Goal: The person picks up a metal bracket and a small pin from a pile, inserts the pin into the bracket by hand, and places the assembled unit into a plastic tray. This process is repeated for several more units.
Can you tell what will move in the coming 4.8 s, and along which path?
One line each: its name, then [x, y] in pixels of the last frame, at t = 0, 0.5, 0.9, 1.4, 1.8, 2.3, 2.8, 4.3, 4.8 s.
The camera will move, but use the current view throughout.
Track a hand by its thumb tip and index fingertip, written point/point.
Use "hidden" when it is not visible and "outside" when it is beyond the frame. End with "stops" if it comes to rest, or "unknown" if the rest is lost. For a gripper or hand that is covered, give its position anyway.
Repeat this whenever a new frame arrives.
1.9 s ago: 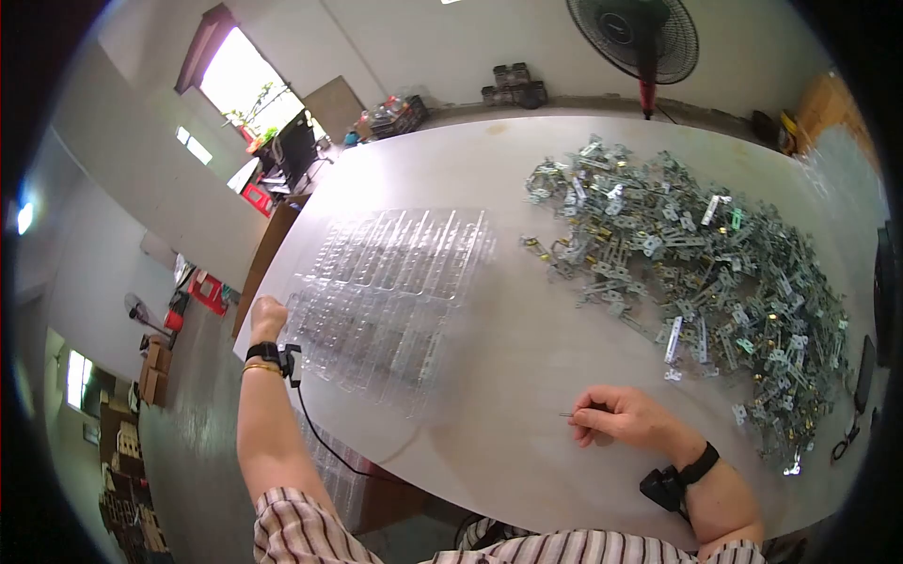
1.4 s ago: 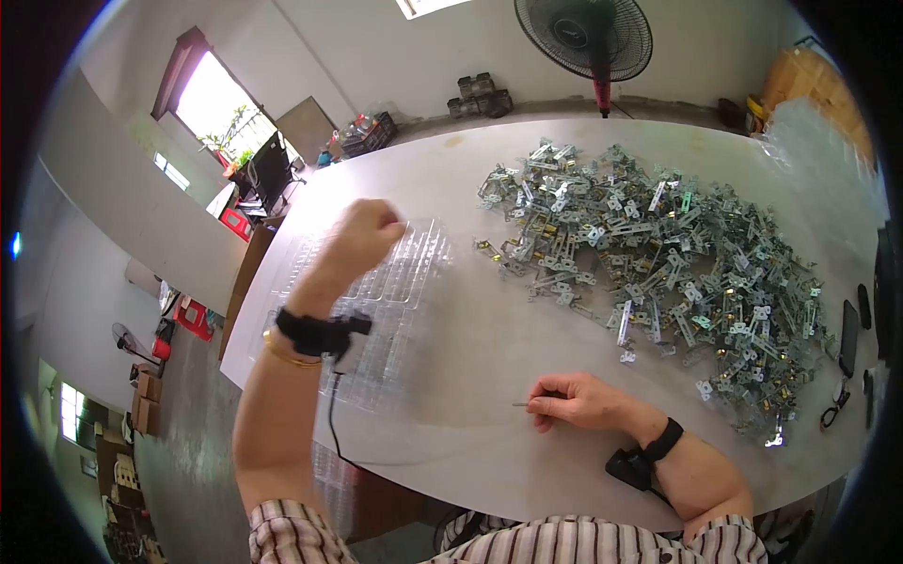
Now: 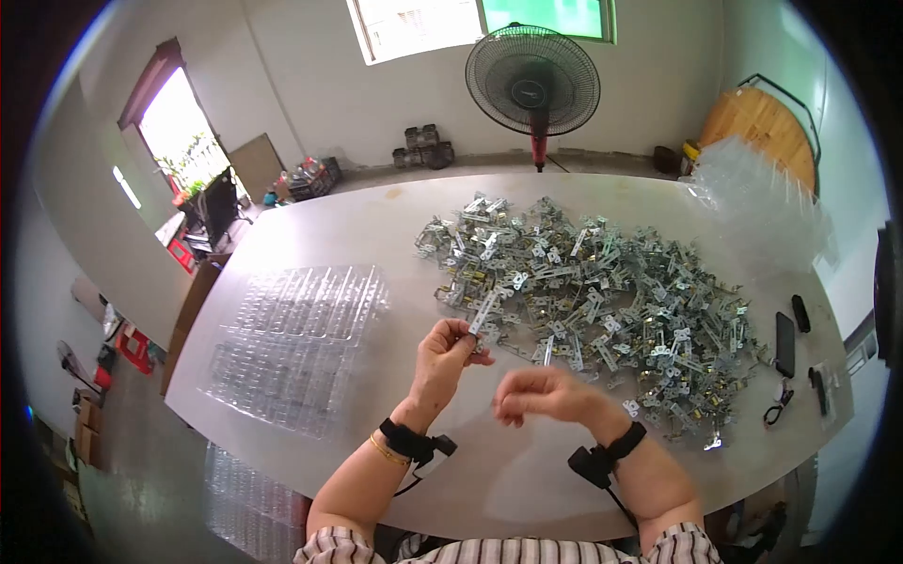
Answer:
small metal pin: [495, 406] [543, 324] [521, 337] [524, 347] [520, 354] [516, 353] [526, 342] [523, 371] [530, 349]
metal bracket with brass rollers: [481, 314] [524, 350] [508, 363] [493, 357] [497, 362] [504, 367] [486, 360] [511, 377] [509, 376]
left hand: [470, 335]/[471, 331] [506, 365]/[511, 360] [513, 368]/[512, 356] [490, 349]/[505, 354] [495, 353]/[505, 359] [508, 364]/[511, 366] [485, 343]/[496, 355] [509, 369]/[511, 382] [509, 367]/[513, 382]
right hand: [506, 402]/[502, 413] [550, 325]/[544, 328] [525, 344]/[523, 347] [530, 351]/[531, 354] [529, 354]/[532, 357] [523, 358]/[525, 354] [532, 347]/[533, 348] [529, 358]/[526, 368] [537, 346]/[538, 352]

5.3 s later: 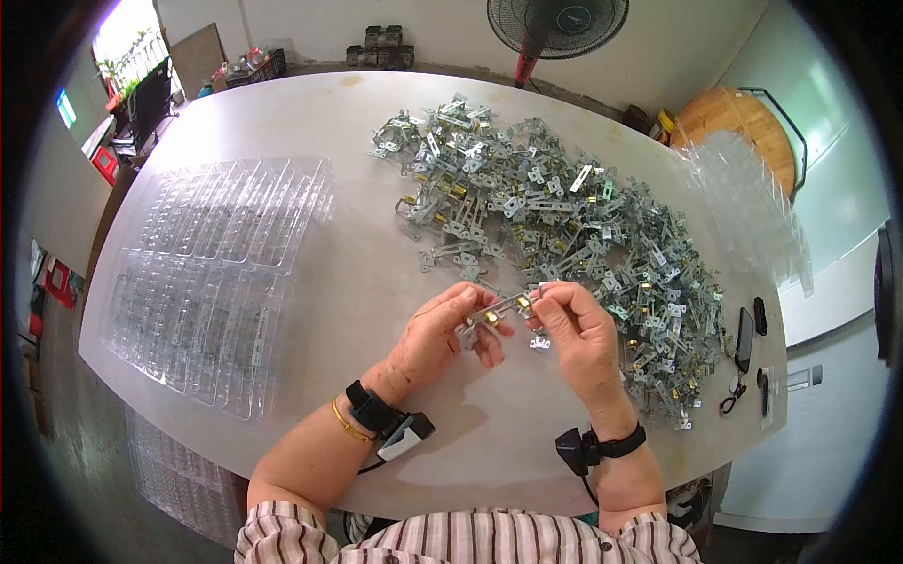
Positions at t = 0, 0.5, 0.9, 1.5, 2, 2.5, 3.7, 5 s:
small metal pin: [531, 300] [525, 304] [511, 307] [501, 313] [504, 317] [531, 298] [515, 307] [514, 313]
metal bracket with brass rollers: [495, 313] [492, 296] [483, 314] [477, 313] [486, 326] [494, 320] [486, 307] [505, 334]
left hand: [475, 294]/[500, 303] [477, 294]/[499, 279] [486, 309]/[498, 313] [480, 311]/[494, 299] [495, 327]/[502, 316] [495, 322]/[506, 319] [487, 307]/[496, 300] [507, 343]/[510, 328]
right hand: [537, 309]/[535, 307] [538, 302]/[531, 308] [524, 315]/[521, 320] [512, 323]/[518, 317] [513, 324]/[512, 322] [536, 306]/[537, 308] [528, 315]/[532, 319] [533, 315]/[520, 320]

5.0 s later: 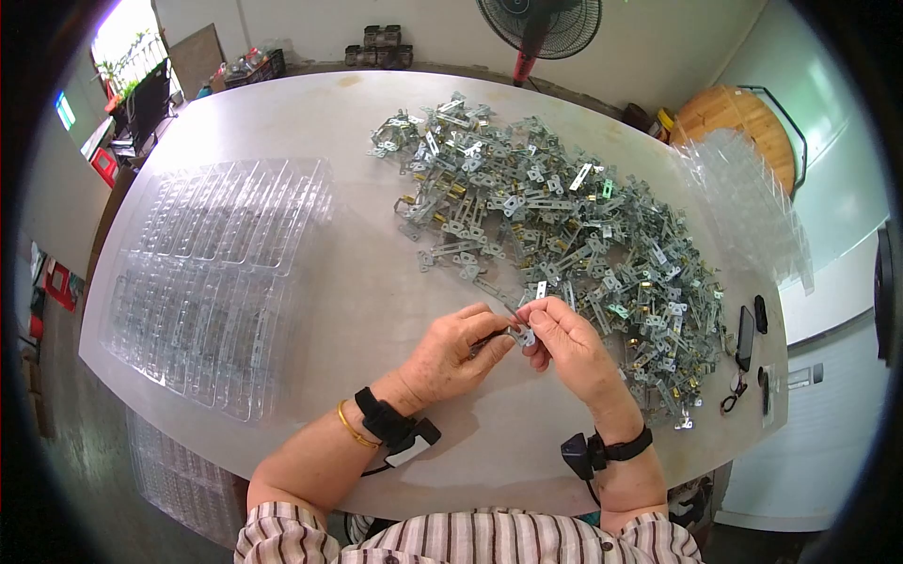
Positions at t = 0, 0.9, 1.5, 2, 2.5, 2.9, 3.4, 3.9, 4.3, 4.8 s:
small metal pin: [514, 313] [514, 315] [545, 290] [518, 317] [511, 326] [491, 350] [484, 364] stops
metal bracket with brass rollers: [505, 334] [494, 332] [500, 334] [498, 309] [498, 319] [477, 296] [420, 307] [418, 314] [418, 326] [178, 166]
left hand: [507, 343]/[510, 328] [509, 338]/[512, 318] [513, 345]/[525, 320] [508, 338]/[505, 288] [507, 339]/[505, 293] [487, 317]/[478, 282] [415, 333]/[409, 310] [411, 336]/[404, 313] [412, 336]/[397, 325] [177, 186]/[172, 189]
right hand: [533, 315]/[520, 320] [528, 315]/[526, 316] [550, 299]/[550, 297] [529, 323]/[535, 321] [526, 325]/[529, 324] [502, 356]/[502, 366] [496, 370]/[499, 379] stops

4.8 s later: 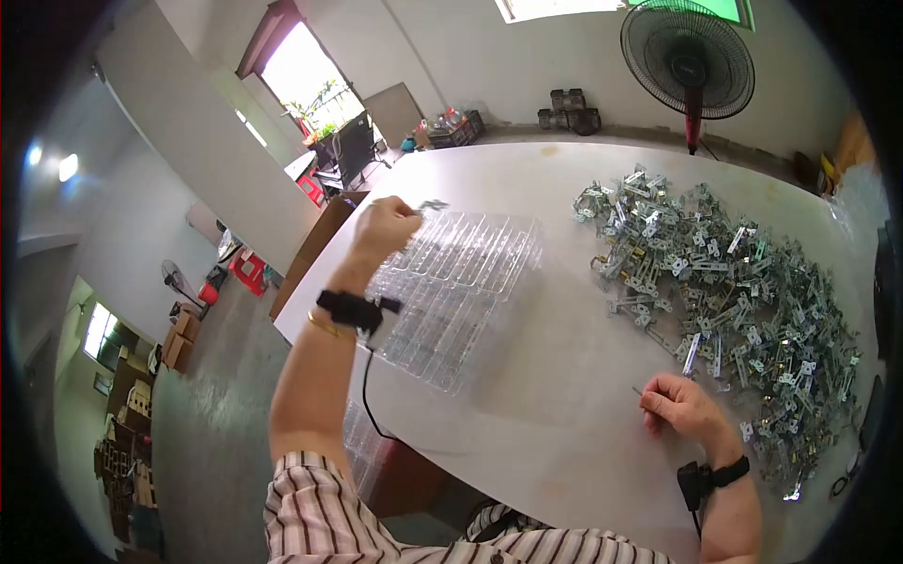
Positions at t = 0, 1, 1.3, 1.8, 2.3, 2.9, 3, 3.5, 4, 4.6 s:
small metal pin: [638, 392] [637, 391] [637, 391] [634, 389] [630, 392] [579, 453] [561, 467] [581, 464] [617, 428] [617, 426]
metal bracket with brass rollers: [425, 209] [370, 230] [375, 231] hidden hidden hidden hidden hidden hidden hidden
left hand: [425, 222]/[417, 223] [368, 234]/[356, 231] [373, 238]/[363, 233] [370, 230]/[366, 230] [498, 176]/[489, 180] [778, 228]/[770, 221] [761, 212]/[756, 211] [705, 223]/[708, 223] [703, 295]/[706, 296] [705, 311]/[708, 312]
right hand: [645, 396]/[646, 406] [642, 395]/[645, 404] [643, 394]/[644, 403] [642, 393]/[643, 402] [641, 396]/[640, 409] [592, 455]/[595, 453] [576, 469]/[577, 468] [596, 470]/[592, 481] [630, 430]/[624, 440] [629, 427]/[621, 437]

